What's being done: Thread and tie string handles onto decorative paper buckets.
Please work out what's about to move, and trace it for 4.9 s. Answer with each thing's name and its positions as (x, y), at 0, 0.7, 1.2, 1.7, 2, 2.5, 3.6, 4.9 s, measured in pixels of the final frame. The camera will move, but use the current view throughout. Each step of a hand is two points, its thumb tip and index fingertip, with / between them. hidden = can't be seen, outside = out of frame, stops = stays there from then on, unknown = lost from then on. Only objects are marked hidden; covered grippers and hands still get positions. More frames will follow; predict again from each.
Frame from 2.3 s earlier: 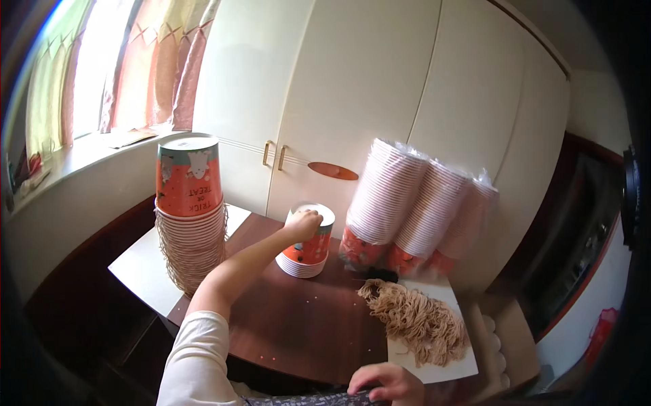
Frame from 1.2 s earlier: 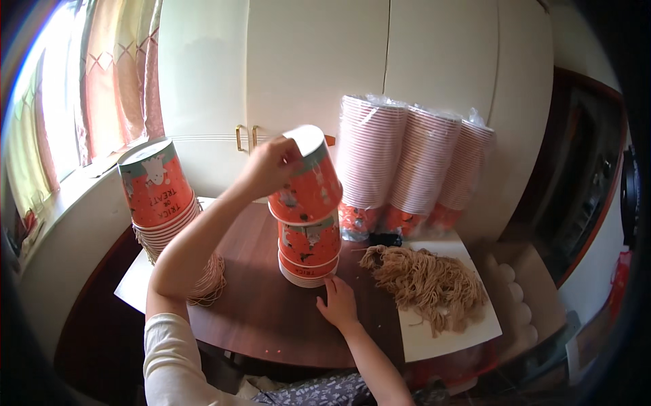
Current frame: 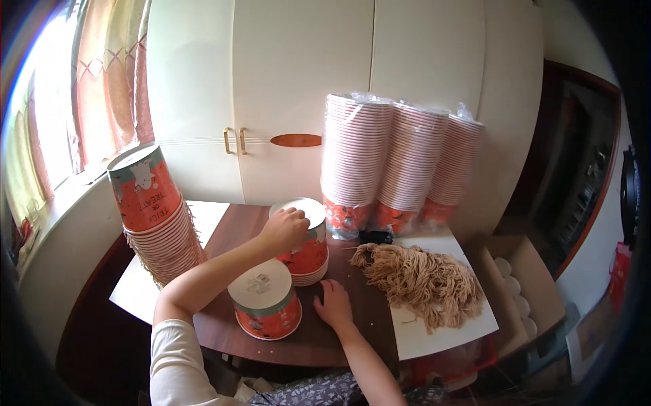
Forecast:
orange Halloween paper bucket: (265, 299) (265, 299) (265, 299) (265, 299) (265, 299) (265, 299) (313, 307) (325, 310)
orange Halloween paper bucket: (301, 235) (257, 163) (240, 231) (237, 213) (242, 202) (243, 239) (250, 245) (250, 245)
left hand: (304, 234)/(302, 229) (252, 153)/(247, 153) (246, 220)/(241, 219) (216, 193)/(213, 194) (206, 207)/(210, 210) (227, 267)/(236, 262) (253, 269)/(272, 279) (304, 283)/(311, 270)
right hand: (317, 297)/(324, 280) (315, 296)/(321, 281) (317, 297)/(323, 283) (317, 297)/(323, 283) (319, 296)/(325, 282) (314, 288)/(323, 265) (358, 307)/(355, 299) (421, 309)/(421, 308)

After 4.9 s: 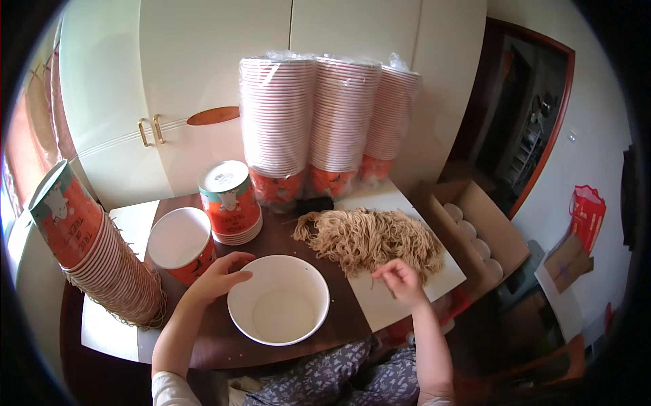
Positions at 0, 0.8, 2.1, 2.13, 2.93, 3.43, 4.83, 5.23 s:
orange Halloween paper bucket: (279, 299) (307, 311) (318, 314) (318, 314) (311, 301) (311, 322) stops
piece of tan twine: (374, 280) (329, 306) (330, 307) (330, 306) (326, 320) (302, 311) stops
left hand: (249, 275)/(253, 258) (276, 328)/(276, 306) (277, 332)/(278, 313) (277, 332)/(278, 313) (272, 312)/(264, 281) (291, 324)/(294, 304) (284, 321)/(292, 308) (285, 322)/(292, 309)
right hand: (380, 276)/(379, 275) (329, 308)/(327, 306) (335, 291)/(335, 290) (335, 291)/(335, 290) (320, 316)/(323, 314) (310, 315)/(310, 312) (309, 315)/(310, 309) unknown

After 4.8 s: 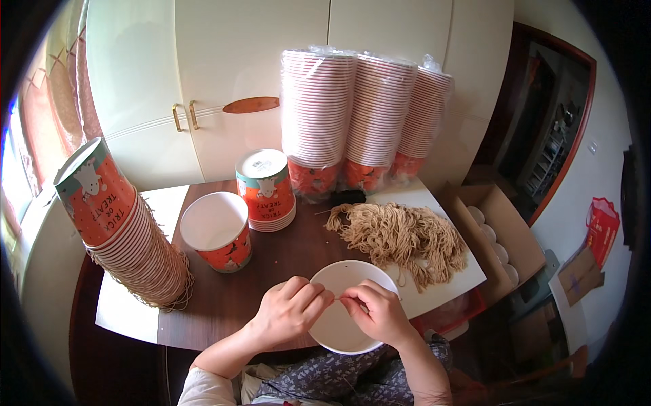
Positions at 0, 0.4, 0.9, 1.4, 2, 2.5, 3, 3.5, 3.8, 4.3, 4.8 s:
orange Halloween paper bucket: (352, 304) (352, 304) (352, 304) (352, 304) (352, 304) (356, 319) (388, 310) (392, 306) (389, 303) stops
piece of tan twine: (337, 298) (337, 300) (338, 300) (338, 299) (353, 295) (364, 292) (350, 307) (345, 303) (338, 302) stops
left hand: (318, 306)/(328, 293) (320, 307)/(329, 294) (322, 305)/(331, 296) (325, 303)/(332, 297) (327, 271)/(321, 261) (332, 295)/(323, 288) (332, 314)/(321, 312) stops

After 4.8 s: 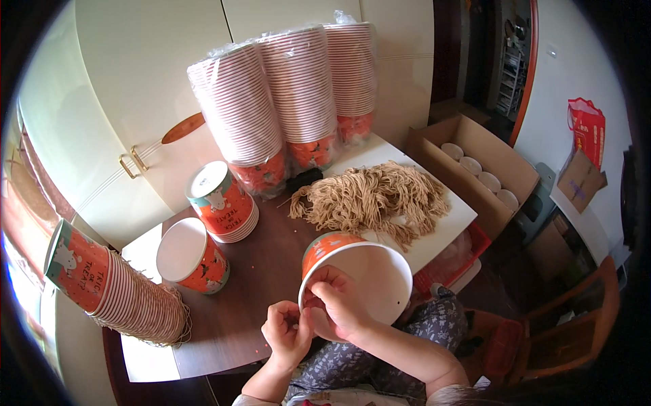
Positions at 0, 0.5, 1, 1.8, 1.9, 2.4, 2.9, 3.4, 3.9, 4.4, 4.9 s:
orange Halloween paper bucket: (350, 283) (347, 283) (318, 270) (287, 274) (287, 275) (290, 277) (327, 249) (309, 260) stops
right hand: (311, 284)/(307, 282) (311, 283)/(306, 281) (312, 294)/(309, 288) (317, 295)/(318, 292) (315, 296)/(316, 293) (316, 302)/(316, 293) (328, 287)/(325, 284) (305, 296)/(302, 286) (301, 273)/(297, 274) (291, 264)/(281, 248) (317, 304)/(321, 300)

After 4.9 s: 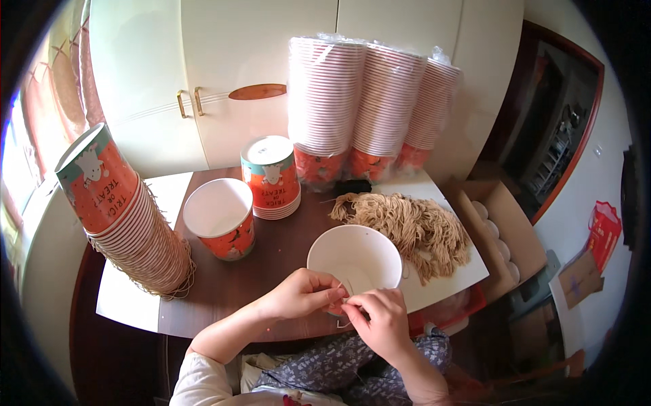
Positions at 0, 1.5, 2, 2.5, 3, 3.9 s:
left hand: (341, 291)/(343, 300) (325, 306)/(327, 287) (326, 308)/(326, 286) (321, 306)/(319, 297) (324, 299)/(324, 294) (325, 302)/(329, 295)
right hand: (346, 306)/(354, 303) (336, 304)/(339, 302) (335, 306)/(339, 304) (340, 303)/(344, 303) (338, 304)/(340, 301) (338, 301)/(340, 298)

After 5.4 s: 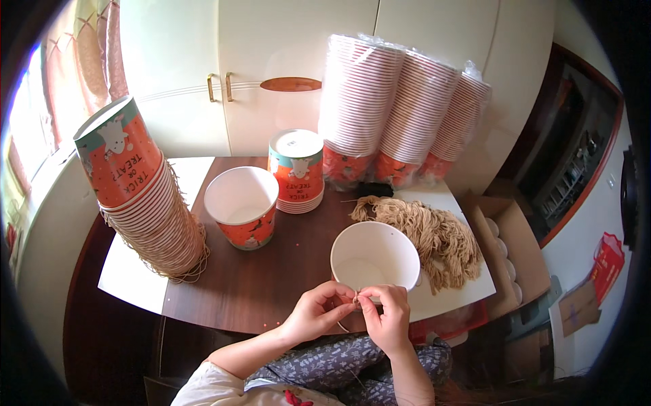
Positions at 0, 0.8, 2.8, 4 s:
left hand: (350, 309)/(354, 297) (355, 299)/(355, 294) stops

